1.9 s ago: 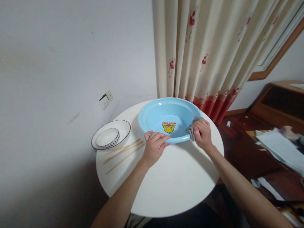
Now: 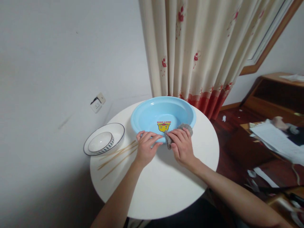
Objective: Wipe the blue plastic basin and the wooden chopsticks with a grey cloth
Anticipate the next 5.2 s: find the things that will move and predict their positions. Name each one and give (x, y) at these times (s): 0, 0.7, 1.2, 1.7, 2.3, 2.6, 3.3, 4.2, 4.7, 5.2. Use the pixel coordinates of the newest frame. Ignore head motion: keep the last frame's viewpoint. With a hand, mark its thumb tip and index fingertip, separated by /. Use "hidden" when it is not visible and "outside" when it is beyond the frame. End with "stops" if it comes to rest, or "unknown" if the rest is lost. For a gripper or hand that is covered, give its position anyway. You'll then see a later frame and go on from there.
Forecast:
grey cloth: (180, 132) (189, 125) (170, 137) (170, 136) (170, 137) (169, 137) (173, 135) (183, 129) (176, 135) (182, 132)
right hand: (173, 142)/(167, 134) (194, 119)/(187, 122) (173, 129)/(173, 135) (174, 129)/(174, 135) (172, 130)/(172, 136) (173, 130)/(173, 135) (176, 127)/(177, 134) (187, 124)/(183, 128) (181, 128)/(180, 135) (187, 125)/(184, 130)

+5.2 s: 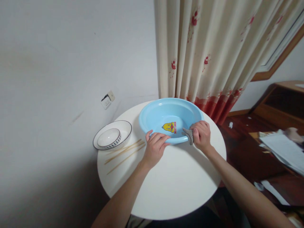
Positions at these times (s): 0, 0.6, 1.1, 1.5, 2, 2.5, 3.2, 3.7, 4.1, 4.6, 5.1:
blue plastic basin: (171, 120) (171, 120) (170, 120) (173, 117) (185, 105) (188, 102) stops
grey cloth: (189, 135) (198, 124) (211, 136) (224, 155) (231, 164) (228, 167) (205, 146) (183, 128) (179, 124) (177, 128) (178, 126)
pair of wooden chopsticks: (126, 156) (126, 156) (126, 156) (126, 156) (126, 156) (126, 156) (126, 156) (124, 155) (127, 152) (146, 143) (155, 134)
pair of wooden chopsticks: (123, 149) (123, 149) (123, 149) (123, 149) (123, 149) (123, 149) (123, 149) (123, 152) (126, 151) (144, 142) (153, 134)
left hand: (168, 141)/(170, 139) (169, 140)/(171, 137) (170, 141)/(171, 136) (172, 135)/(173, 132) (187, 116)/(187, 114) (191, 111)/(192, 108) (155, 134)/(156, 126) (137, 151)/(138, 143) (142, 146)/(144, 145) (157, 142)/(157, 142) (167, 135)/(167, 135)
right hand: (194, 129)/(190, 133) (203, 123)/(198, 123) (222, 130)/(214, 132) (229, 147)/(226, 144) (237, 156)/(232, 150) (234, 160)/(229, 154) (206, 136)/(202, 134) (183, 118)/(181, 118) (179, 115)/(177, 116) (176, 120)/(173, 120) (177, 120)/(176, 122)

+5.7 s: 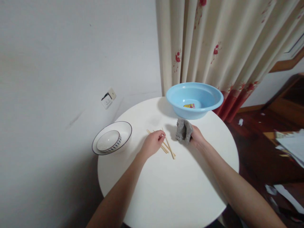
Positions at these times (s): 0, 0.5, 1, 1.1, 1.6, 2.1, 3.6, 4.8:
grey cloth: (184, 130) (183, 130) (183, 131) (182, 130) (182, 131) (182, 132) (174, 139) (177, 134)
pair of wooden chopsticks: (168, 145) (167, 143) (169, 134) (170, 127) (160, 125) (162, 131) (173, 127) (177, 139)
left hand: (165, 137)/(166, 137) (168, 145)/(166, 148) (166, 141)/(165, 145) (166, 136)/(166, 139) (161, 135)/(161, 135) (163, 139)/(161, 142) (172, 138)/(170, 142) (176, 145)/(177, 151)
right hand: (183, 123)/(181, 125) (183, 123)/(182, 126) (182, 124)/(181, 126) (183, 124)/(181, 126) (182, 125)/(181, 126) (182, 125)/(180, 126) (172, 129)/(171, 133) (179, 127)/(178, 125)

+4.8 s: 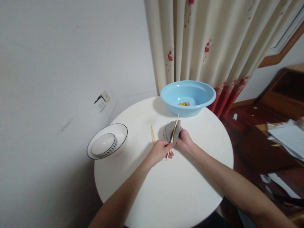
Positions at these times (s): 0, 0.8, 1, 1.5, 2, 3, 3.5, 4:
pair of wooden chopsticks: (172, 137) (153, 130) (155, 126) (168, 124) (172, 129) (174, 128) (174, 127) (173, 125)
left hand: (172, 144)/(173, 150) (164, 134)/(161, 134) (163, 135)/(163, 135) (164, 135)/(166, 134) (169, 140)/(167, 146) (165, 139)/(165, 143) (169, 139)/(167, 145) (165, 139)/(166, 145)
right hand: (174, 125)/(173, 124) (177, 125)/(178, 124) (177, 124)/(178, 123) (179, 121)/(179, 124) (174, 123)/(175, 123) (179, 120)/(178, 121) (179, 120)/(178, 121) (177, 121)/(173, 122)

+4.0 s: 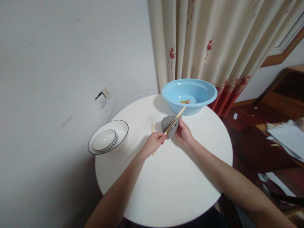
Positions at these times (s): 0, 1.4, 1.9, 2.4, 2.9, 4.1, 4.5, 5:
grey cloth: (171, 125) (176, 123) (180, 121) (170, 127) (182, 118) (178, 121) (185, 118) (170, 127)
left hand: (166, 136)/(167, 141) (163, 136)/(162, 142) (161, 132)/(163, 136) (165, 133)/(165, 138) (158, 133)/(157, 138) (162, 136)/(162, 140) (162, 136)/(161, 140) (166, 134)/(163, 141)
right hand: (178, 118)/(174, 119) (177, 118)/(177, 118) (180, 116)/(180, 115) (170, 125)/(169, 126) (184, 113)/(184, 113) (179, 117)/(178, 116) (187, 113)/(187, 112) (171, 124)/(170, 125)

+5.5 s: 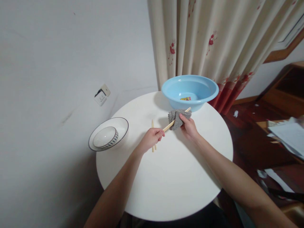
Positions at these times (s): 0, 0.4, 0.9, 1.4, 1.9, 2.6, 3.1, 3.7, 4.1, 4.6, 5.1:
grey cloth: (178, 119) (186, 114) (170, 125) (177, 120) (184, 115) (188, 113) (187, 113) (172, 124) (180, 119) (172, 126) (168, 147)
pair of wooden chopsticks: (174, 122) (174, 124) (174, 121) (174, 122) (173, 124) (173, 124) (172, 124) (175, 120) (175, 123) (174, 121) (166, 141)
left hand: (165, 132)/(164, 137) (164, 134)/(164, 139) (165, 132)/(164, 138) (165, 133)/(164, 137) (163, 134)/(162, 139) (163, 135)/(162, 139) (163, 133)/(162, 138) (165, 132)/(164, 138) (166, 133)/(165, 139) (159, 125)/(159, 135) (162, 126)/(160, 133)
right hand: (179, 114)/(179, 113) (188, 110)/(188, 108) (170, 121)/(170, 122) (178, 115)/(178, 115) (185, 111)/(186, 109) (190, 109)/(190, 107) (191, 108)/(191, 107) (171, 121)/(171, 123) (182, 113)/(182, 113) (171, 122)/(170, 123) (165, 147)/(164, 146)

